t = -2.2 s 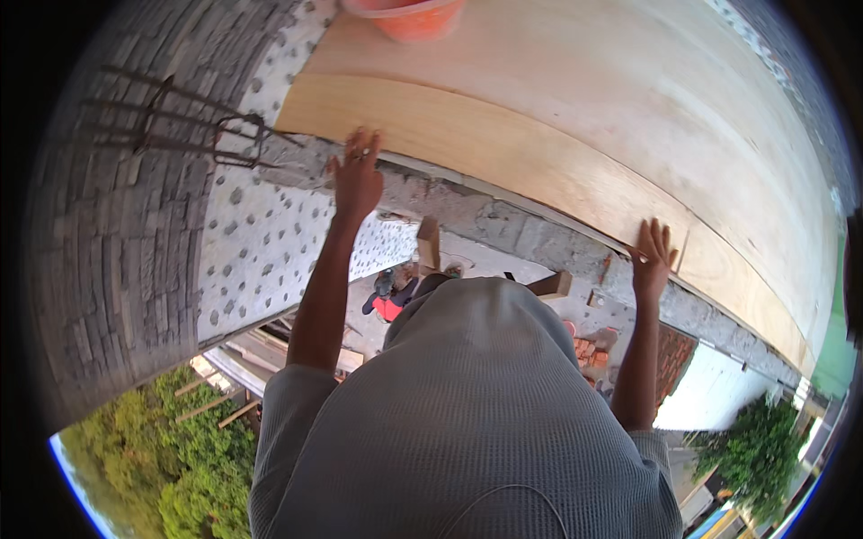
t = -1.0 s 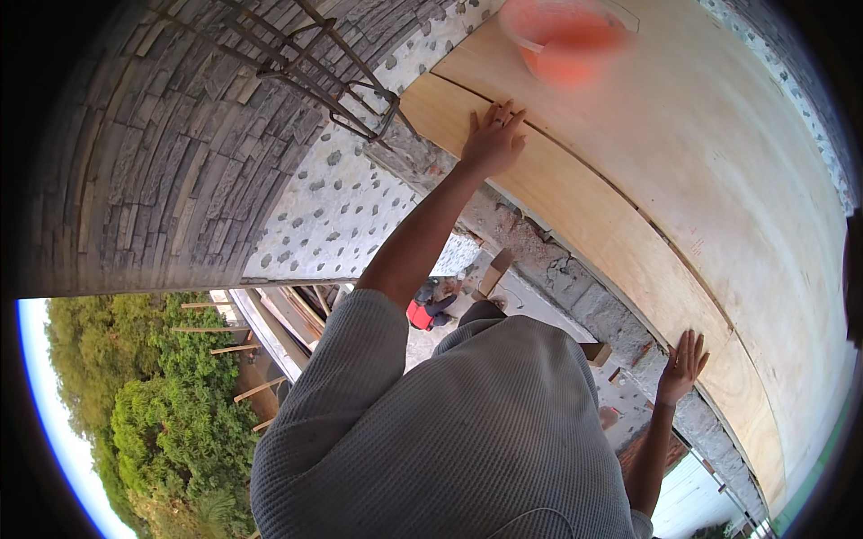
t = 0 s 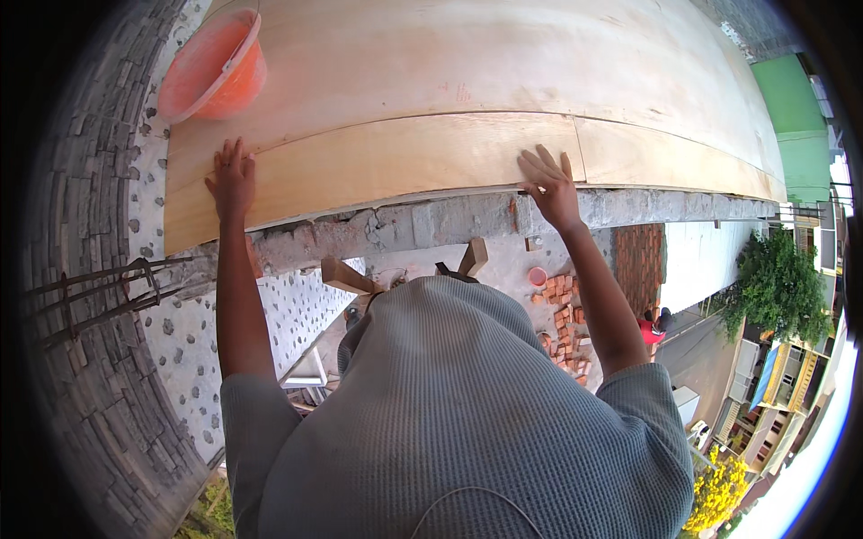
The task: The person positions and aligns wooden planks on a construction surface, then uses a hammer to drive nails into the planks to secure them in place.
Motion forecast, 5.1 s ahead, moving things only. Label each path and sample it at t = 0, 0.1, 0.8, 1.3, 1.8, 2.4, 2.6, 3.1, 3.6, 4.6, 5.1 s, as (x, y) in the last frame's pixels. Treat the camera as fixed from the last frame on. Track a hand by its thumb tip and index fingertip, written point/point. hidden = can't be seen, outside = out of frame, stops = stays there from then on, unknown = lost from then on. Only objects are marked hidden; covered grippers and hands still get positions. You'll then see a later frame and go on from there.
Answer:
long narrow plywood strip: (371, 162) (367, 159) (350, 162) (340, 156) (343, 161) (353, 166) (361, 163) (363, 164) (366, 161) (332, 159) (352, 160)
left hand: (249, 156)/(237, 136) (260, 161)/(244, 141) (291, 159)/(267, 139) (290, 156)/(264, 137) (293, 158)/(264, 144) (282, 164)/(258, 145) (275, 166)/(253, 145) (278, 166)/(260, 143) (280, 167)/(260, 143) (298, 153)/(273, 133) (240, 204)/(222, 198)
right hand: (522, 178)/(520, 158) (529, 170)/(524, 155) (495, 140)/(487, 118) (441, 169)/(417, 124) (457, 179)/(422, 140) (429, 196)/(414, 150) (425, 197)/(407, 155) (419, 201)/(409, 159) (455, 133)/(452, 126) (343, 202)/(303, 163) (375, 244)/(359, 224)

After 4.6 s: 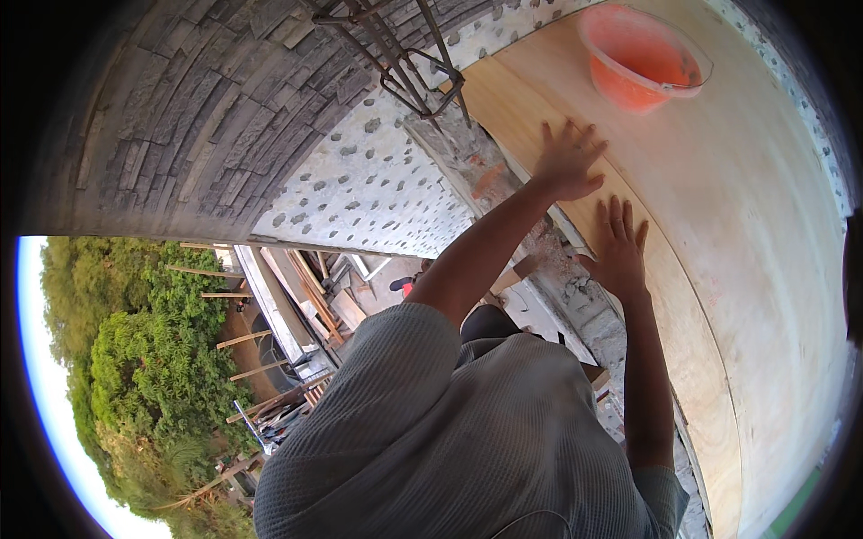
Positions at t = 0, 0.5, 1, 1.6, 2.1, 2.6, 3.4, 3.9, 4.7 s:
long narrow plywood strip: (614, 216) (635, 247) (640, 260) (639, 240) (780, 340) (780, 430) (696, 514) (716, 382) (623, 232)
left hand: (601, 179)/(603, 142) (542, 152)/(536, 129) (561, 190)/(559, 194) (573, 202)/(576, 199) (819, 246)/(824, 255) (810, 372)/(805, 375) (622, 308)/(620, 318) (638, 271)/(630, 256) (533, 166)/(534, 162)
right hand: (586, 248)/(604, 196) (579, 306)/(587, 282) (632, 383)/(633, 373) (667, 435)/(671, 419) outside/(740, 524) (727, 460)/(734, 448) outside/(710, 527) (701, 460)/(707, 447) (642, 299)/(638, 286)

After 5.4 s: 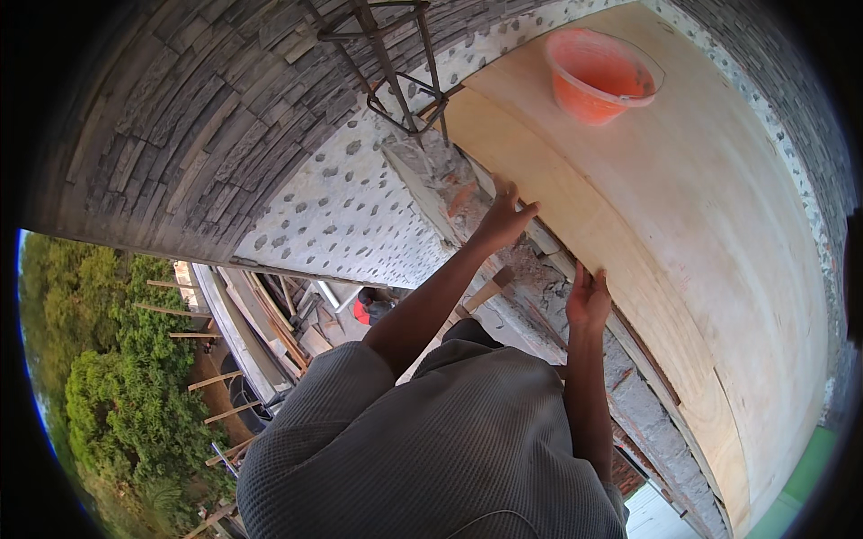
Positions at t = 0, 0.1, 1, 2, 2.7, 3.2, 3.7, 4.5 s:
long narrow plywood strip: (593, 229) (593, 230) (591, 235) (592, 232) (626, 182) (599, 182) stops
left hand: (540, 206)/(516, 181) (540, 204)/(514, 177) (558, 171)/(558, 134) (555, 166)/(552, 143) (509, 159)/(513, 154) (539, 212)/(529, 181) (548, 211)/(536, 185) (552, 209)/(531, 176)
right hand: (599, 271)/(593, 264) (600, 270)/(593, 263) (596, 276)/(584, 267) (588, 276)/(577, 277) (626, 245)/(626, 228) (517, 173)/(513, 167) (445, 147)/(446, 147) (460, 154)/(454, 147)

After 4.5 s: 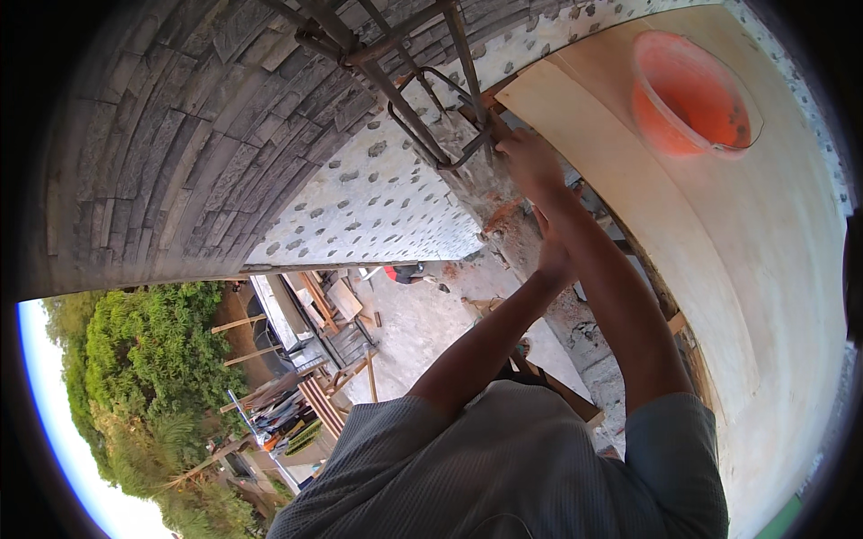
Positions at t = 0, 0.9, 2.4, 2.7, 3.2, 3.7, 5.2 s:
long narrow plywood strip: (654, 216) (667, 220) (635, 258) (639, 251) (642, 225) (620, 227) (620, 227)
orange plastic bucket of nails: (689, 97) (689, 97) (689, 97) (689, 97) (689, 97) (691, 99) (782, 220)
left hand: (601, 244)/(586, 200) (585, 224)/(584, 190) (569, 199)/(550, 223) (569, 194)/(554, 215) (581, 197)/(570, 214) (543, 267)/(530, 233) (540, 277)/(549, 278)
right hand: (508, 159)/(502, 149) (704, 308)/(731, 285) (636, 347)/(641, 328) (633, 343)/(632, 327) (618, 273)/(614, 254) (672, 152)/(678, 128) (536, 401)/(542, 391)

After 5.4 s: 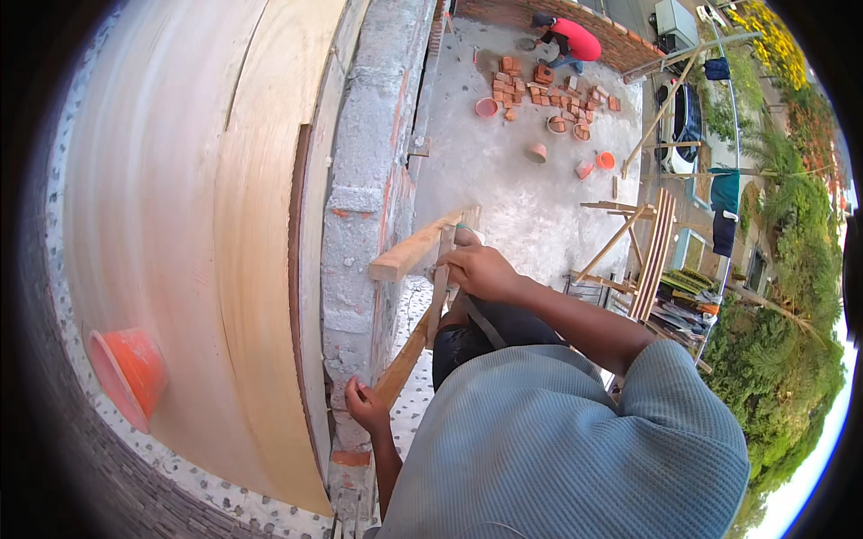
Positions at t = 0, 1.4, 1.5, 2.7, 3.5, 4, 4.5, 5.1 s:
orange plastic bucket of nails: (127, 376) (127, 376) (127, 376) (127, 376) (157, 359) (154, 354) (126, 355) (123, 363)
left hand: (356, 387)/(352, 379) (343, 389)/(331, 380) (341, 388)/(330, 379) (403, 334)/(404, 324) (206, 370)/(188, 359) (197, 374)/(187, 358) (138, 381)/(131, 372) (218, 299)/(198, 275)
right hand: (452, 271)/(442, 268) (448, 261)/(444, 258) (462, 265)/(458, 261) (479, 263)/(478, 263) (531, 269)/(530, 268) (533, 223)/(531, 218) (507, 242)/(506, 243) (508, 279)/(507, 280)

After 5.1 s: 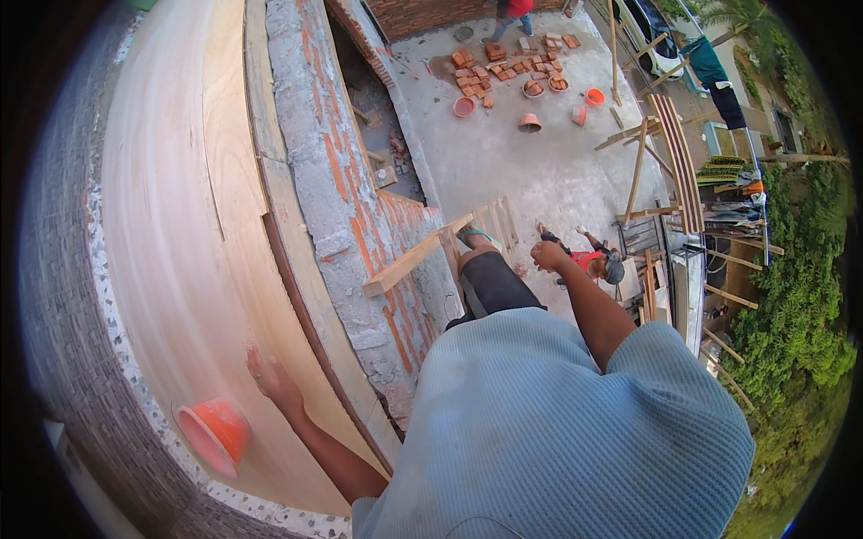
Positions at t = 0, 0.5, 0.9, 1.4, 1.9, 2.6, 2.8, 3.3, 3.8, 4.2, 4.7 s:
left hand: (271, 362)/(252, 350) (322, 346)/(281, 341) unknown
right hand: (530, 256)/(531, 257) (541, 256)/(542, 256) (463, 204)/(459, 206) (284, 337)/(274, 341) (418, 260)/(412, 263) (532, 249)/(536, 247) (504, 216)/(503, 216) (570, 271)/(571, 268) (521, 209)/(520, 211) (525, 238)/(527, 239) (493, 173)/(491, 173)

